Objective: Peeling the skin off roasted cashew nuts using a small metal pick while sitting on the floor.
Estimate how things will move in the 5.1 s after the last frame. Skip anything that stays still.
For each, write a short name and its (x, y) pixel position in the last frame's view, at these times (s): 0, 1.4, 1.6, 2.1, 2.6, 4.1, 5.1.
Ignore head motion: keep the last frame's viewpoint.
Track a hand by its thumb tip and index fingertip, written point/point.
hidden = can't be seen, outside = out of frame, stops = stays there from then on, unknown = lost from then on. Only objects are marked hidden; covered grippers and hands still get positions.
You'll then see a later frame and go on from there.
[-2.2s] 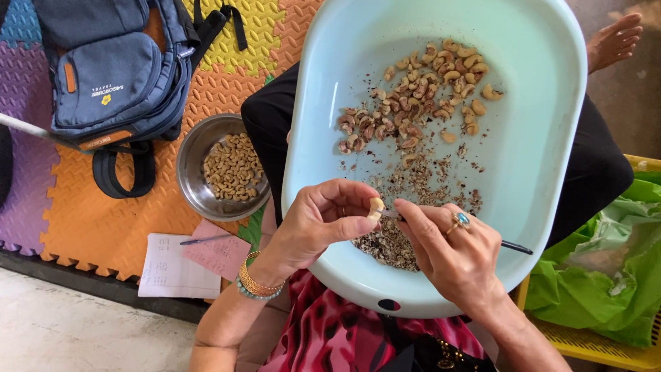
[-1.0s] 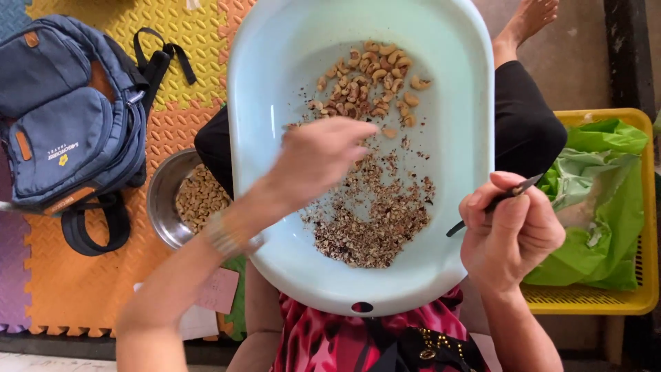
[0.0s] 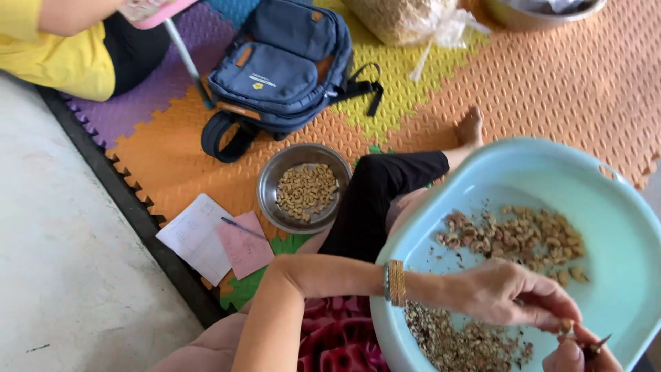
small black-handled metal pick: hidden (432, 251) (424, 251) (437, 257) (432, 261) (432, 270) (486, 256)
cashew nut: (566, 330) (379, 231) (370, 222) (373, 233) (370, 236) (370, 246) hidden
left hand: (549, 330)/(576, 316) (367, 234)/(376, 222) (361, 226)/(368, 213) (367, 238)/(372, 226) (366, 247)/(366, 238) (362, 247)/(368, 240) (213, 205)/(211, 197)

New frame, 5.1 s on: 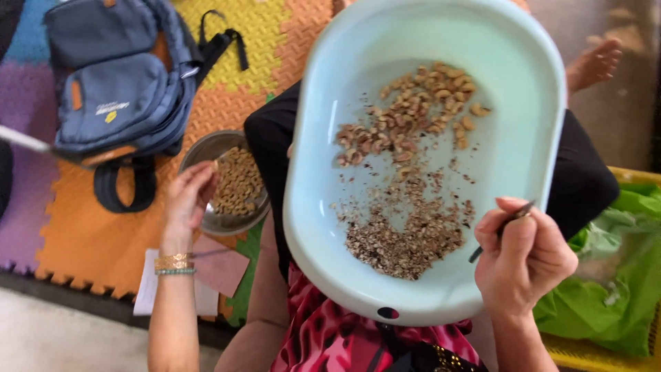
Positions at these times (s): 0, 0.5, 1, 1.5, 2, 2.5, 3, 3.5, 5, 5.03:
small black-handled metal pick: (503, 227) (537, 230) (536, 238) (519, 230) (453, 232) (449, 236) stops
cashew nut: (479, 111) (479, 111) (462, 127) (444, 143) (386, 192) (393, 198) (393, 199) (389, 200) (381, 205) (381, 205)
left hand: (213, 170)/(211, 162) (398, 128)/(411, 114) (466, 105)/(482, 116) (438, 151)/(456, 128) (375, 194)/(394, 175) (391, 217)/(400, 189) (391, 218)/(395, 193) (390, 217)/(391, 196) (385, 222)/(379, 203) (386, 222)/(379, 203)
right hand: (525, 213)/(502, 204) (568, 226)/(541, 207) (577, 214)/(548, 205) (543, 203)/(516, 195) (430, 218)/(420, 204) (412, 223)/(406, 203) (413, 224)/(408, 206) (410, 221)/(407, 204) (406, 216)/(398, 203) (405, 215)/(398, 202)

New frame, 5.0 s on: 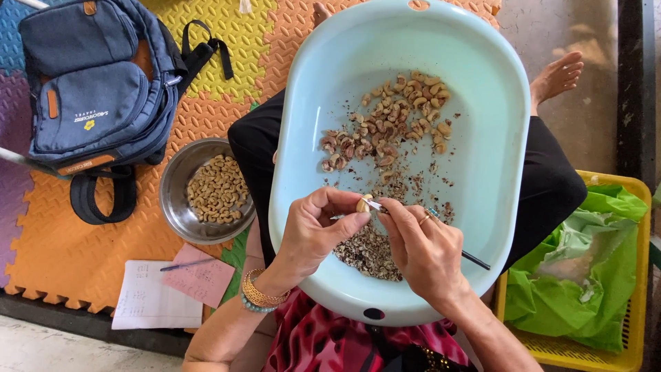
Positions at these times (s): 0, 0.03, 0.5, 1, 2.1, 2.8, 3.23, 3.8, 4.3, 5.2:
cashew nut: (364, 204) (364, 204) (363, 204) (365, 205) (362, 214) (356, 208) (358, 214) stops
left hand: (368, 220)/(362, 202) (368, 220)/(362, 203) (364, 217)/(363, 196) (365, 218)/(364, 200) (359, 220)/(364, 201) (359, 224)/(357, 200) stops
right hand: (387, 215)/(380, 202) (387, 214)/(380, 201) (387, 222)/(379, 213) (386, 222)/(378, 211) (390, 217)/(381, 209) (380, 226)/(372, 217) (383, 221)/(374, 209) (389, 221)/(375, 210) (380, 227)/(369, 217) (385, 221)/(375, 208)

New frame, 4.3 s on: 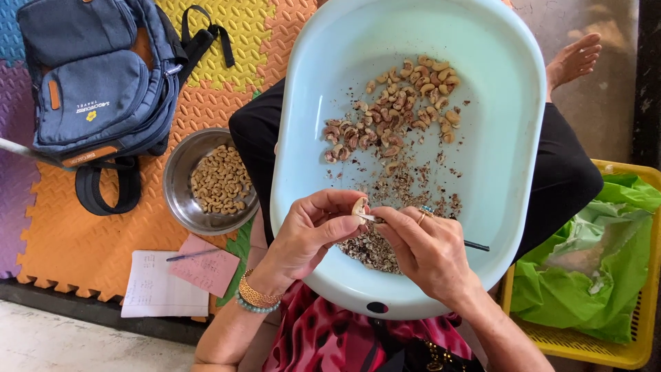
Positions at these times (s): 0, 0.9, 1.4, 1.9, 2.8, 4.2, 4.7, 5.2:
small black-handled metal pick: (424, 231) (430, 229) (430, 229) (439, 222) (428, 230) (423, 234) (423, 232) (435, 230)
cashew nut: (358, 208) (362, 209) (363, 214) (374, 227) (362, 211) (357, 215) (358, 220) (359, 226)
left hand: (357, 220)/(362, 197) (361, 222)/(363, 199) (361, 220)/(363, 201) (371, 233)/(373, 214) (366, 227)/(359, 208) (360, 235)/(361, 201) (359, 238)/(361, 206) (357, 240)/(364, 212)
right hand: (385, 222)/(373, 212) (390, 215)/(379, 202) (390, 218)/(380, 205) (401, 208)/(389, 193) (388, 218)/(378, 205) (385, 227)/(374, 219) (380, 228)/(371, 218) (384, 223)/(376, 208)

